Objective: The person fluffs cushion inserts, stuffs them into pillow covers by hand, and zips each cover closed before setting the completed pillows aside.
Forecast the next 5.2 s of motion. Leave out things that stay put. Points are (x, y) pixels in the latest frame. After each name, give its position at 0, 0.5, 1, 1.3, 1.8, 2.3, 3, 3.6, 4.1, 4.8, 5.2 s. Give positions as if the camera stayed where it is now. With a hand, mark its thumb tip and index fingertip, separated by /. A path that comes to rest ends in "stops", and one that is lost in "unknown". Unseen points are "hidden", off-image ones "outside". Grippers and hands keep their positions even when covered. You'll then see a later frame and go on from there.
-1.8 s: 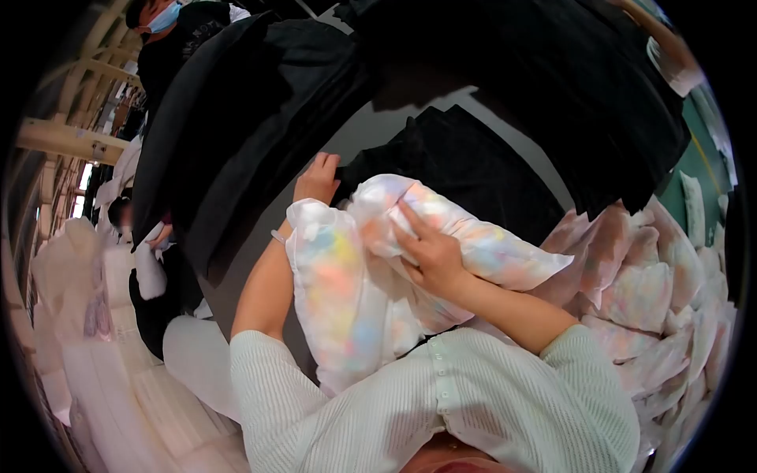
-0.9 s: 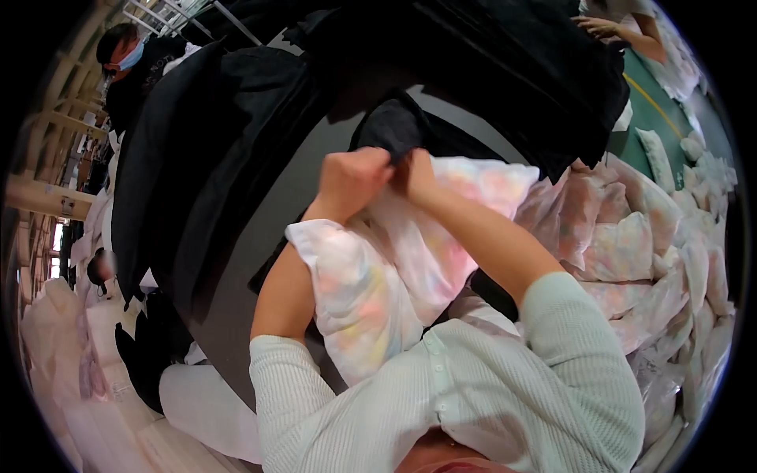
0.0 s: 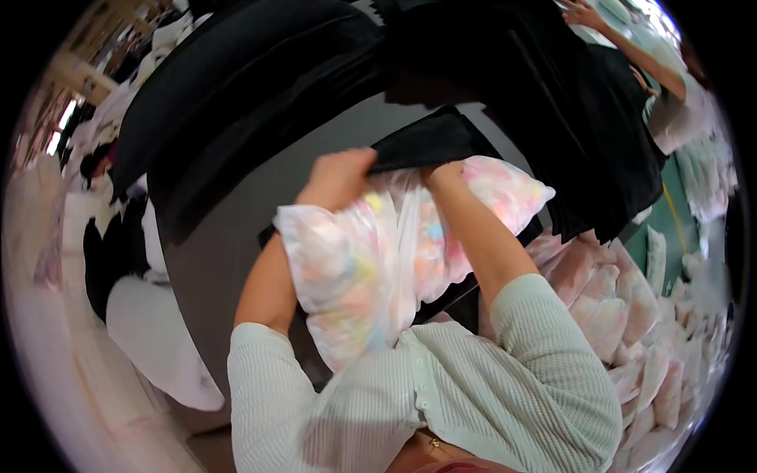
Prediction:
white cushion insert with colorful filling: (396, 248) (379, 262) (422, 251) (372, 296) (393, 249) (445, 246) (414, 191) (400, 215) (404, 261) (420, 249) (376, 256)
black velvet pillow cover: (416, 144) (364, 178) (316, 228) (301, 233) (329, 213) (383, 187) (458, 201) (461, 225) (450, 146) (395, 162) (351, 193)
left hand: (371, 179)/(368, 169) (303, 228)/(295, 213) (323, 257)/(311, 260) (277, 267)/(266, 270) (323, 274)/(304, 282) (407, 279)/(402, 239) (435, 157)/(436, 112) (420, 185)/(440, 169) (467, 214)/(469, 213) (439, 212)/(438, 199) (413, 314)/(400, 303)
right hand: (424, 145)/(431, 132) (303, 281)/(282, 248) (335, 240)/(328, 228) (310, 298)/(303, 284) (331, 282)/(332, 275) (518, 208)/(514, 206) (438, 214)/(429, 204) (475, 210)/(473, 200) (478, 227)/(476, 212) (487, 225)/(484, 213) (480, 230)/(473, 219)

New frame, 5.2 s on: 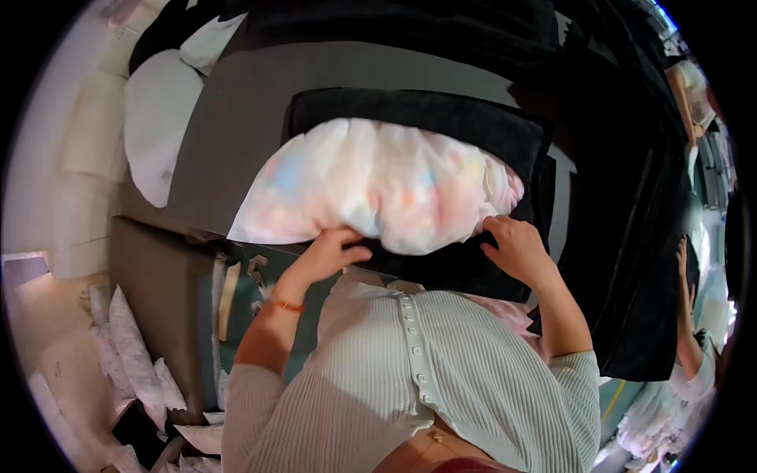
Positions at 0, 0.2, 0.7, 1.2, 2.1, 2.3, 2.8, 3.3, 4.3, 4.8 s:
white cushion insert with colorful filling: (384, 183) (371, 138) (383, 143) (405, 157) (390, 168) (357, 159) (346, 149) (387, 174) (303, 119) (424, 216)
black velvet pillow cover: (414, 116) (401, 236) (419, 232) (404, 246) (287, 160) (267, 141) (279, 174) (332, 183) (325, 165) (313, 161)
left hand: (367, 256)/(366, 239) (373, 204)/(373, 184) (406, 210)/(407, 200) (329, 257)/(325, 238) (288, 243)/(278, 233) (268, 215)/(258, 213) (285, 179)/(270, 188) (298, 151)/(279, 159) (315, 136)/(317, 130) (285, 187)/(287, 182)
right hand: (484, 247)/(488, 233) (457, 216)/(476, 206) (475, 187)/(485, 188) (465, 207)/(468, 201) (345, 246)/(333, 236) (305, 232)/(303, 228) (320, 216)/(308, 207) (325, 197)/(307, 176) (298, 114)/(308, 115) (306, 178)/(315, 178)

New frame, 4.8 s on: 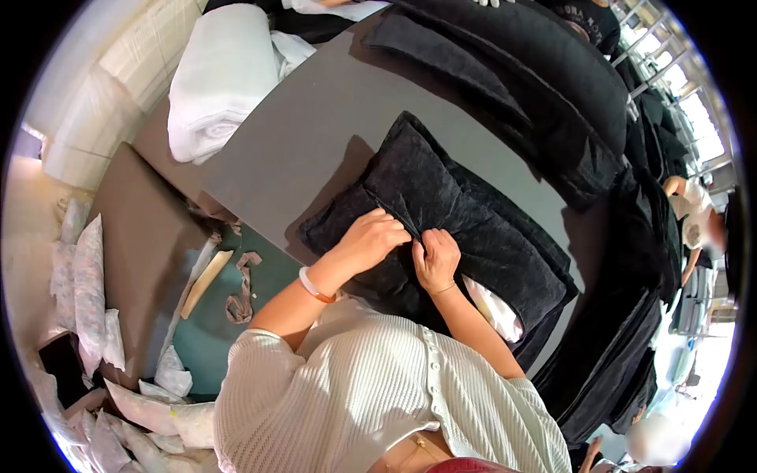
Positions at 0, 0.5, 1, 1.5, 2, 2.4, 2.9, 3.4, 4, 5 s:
white cushion insert with colorful filling: (491, 307) (497, 309) (494, 311) (496, 315) (508, 317) (452, 263) (449, 270) (426, 258) (421, 255) (412, 259)
black velvet pillow cover: (432, 231) (451, 235) (452, 236) (503, 282) (511, 302) (504, 281) (499, 291) (487, 280) (482, 281) (465, 270)
left hand: (398, 243)/(399, 238) (368, 189)/(360, 190) (352, 184)/(353, 183) (511, 279)/(526, 277) (521, 301)/(537, 298) (508, 307)/(516, 304) (483, 319)/(488, 320) (482, 328)/(494, 324) (484, 319)/(492, 323) (481, 321)/(485, 325)
right hand: (415, 240)/(424, 246) (408, 248)/(421, 252) (409, 249)/(421, 252) (405, 250)/(409, 234) (490, 341)/(504, 332) (488, 308)/(488, 302) (498, 335)/(503, 336) (515, 348)/(522, 342) (525, 349)/(523, 352) (522, 353)/(517, 359)

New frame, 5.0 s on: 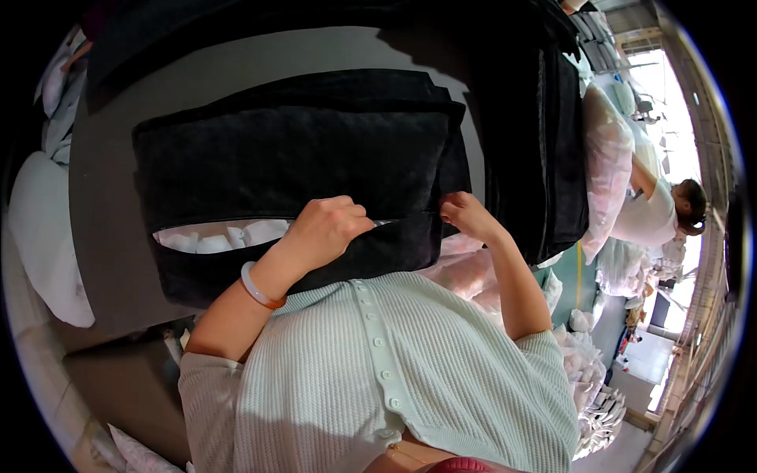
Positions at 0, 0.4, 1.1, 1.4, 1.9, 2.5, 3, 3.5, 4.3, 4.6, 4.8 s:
white cushion insert with colorful filling: (242, 234) (242, 235) (246, 233) (248, 233) (247, 233) (274, 231) (230, 210) hidden hidden hidden hidden
black velvet pillow cover: (302, 189) (298, 193) (299, 193) (302, 194) (303, 193) (310, 194) (292, 197) (271, 196) (235, 213) (215, 213) (184, 223)
left hand: (358, 226)/(368, 225) (355, 228)/(367, 227) (358, 234)/(368, 232) (360, 231)/(358, 231) (373, 232)/(368, 227) (415, 211)/(411, 208) (353, 201)/(348, 204) (142, 223)/(141, 228) (148, 234)/(156, 238) (154, 230)/(153, 228) (144, 248)/(143, 242)
right hand: (444, 208)/(445, 217) (444, 200)/(444, 202) (436, 207)/(434, 204) (443, 210)/(441, 212) (437, 214)/(437, 221) (440, 212)/(432, 207) (439, 186)/(439, 190) (441, 179)/(441, 188) (291, 193)/(278, 187) (152, 239)/(146, 236) (157, 242)/(145, 238)

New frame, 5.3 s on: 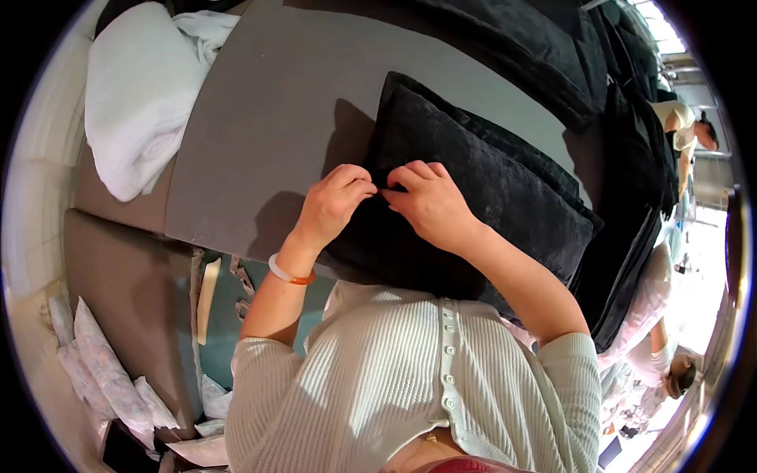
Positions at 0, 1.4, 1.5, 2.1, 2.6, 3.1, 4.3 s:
black velvet pillow cover: (455, 207) (485, 220) (483, 220) (481, 217) (480, 217) (481, 221) (600, 228)
left hand: (368, 193)/(370, 188) (396, 198)/(389, 195) (388, 199)/(385, 196) (404, 206)/(394, 206) (396, 201)/(393, 200) (378, 191)/(372, 191) (392, 80)/(422, 82)
right hand: (399, 207)/(391, 198) (421, 238)/(421, 232) (421, 237)/(420, 232) (424, 237)/(423, 229) (425, 231)/(424, 226) (424, 235)/(422, 229) (623, 279)/(619, 266)

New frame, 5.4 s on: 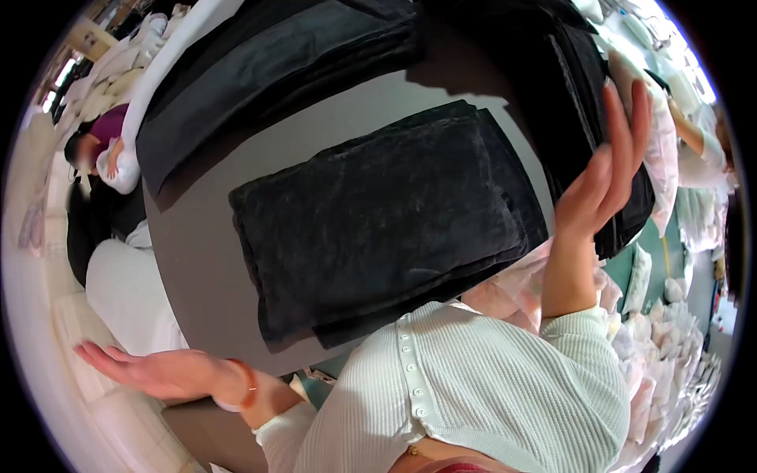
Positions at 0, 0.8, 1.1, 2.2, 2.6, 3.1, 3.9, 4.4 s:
black velvet pillow cover: (378, 219) (366, 236) (238, 232) (239, 255) stops
white cushion insert with colorful filling: hidden hidden hidden (595, 301) (580, 279) (569, 268) (661, 212) (391, 299)
left hand: (134, 344)/(92, 340) (260, 270)/(247, 276) (181, 374)/(186, 365) (427, 283)/(419, 261) (505, 259)/(501, 235) (519, 261)/(504, 233) (418, 277)/(410, 251) (272, 323)/(282, 291)
right hand: (536, 140)/(534, 99) (483, 177)/(493, 179) (423, 142)/(383, 90) (452, 290)/(442, 275) (551, 300)/(549, 300) (538, 292)/(536, 299) (619, 321)/(628, 317) (536, 254)/(530, 240)

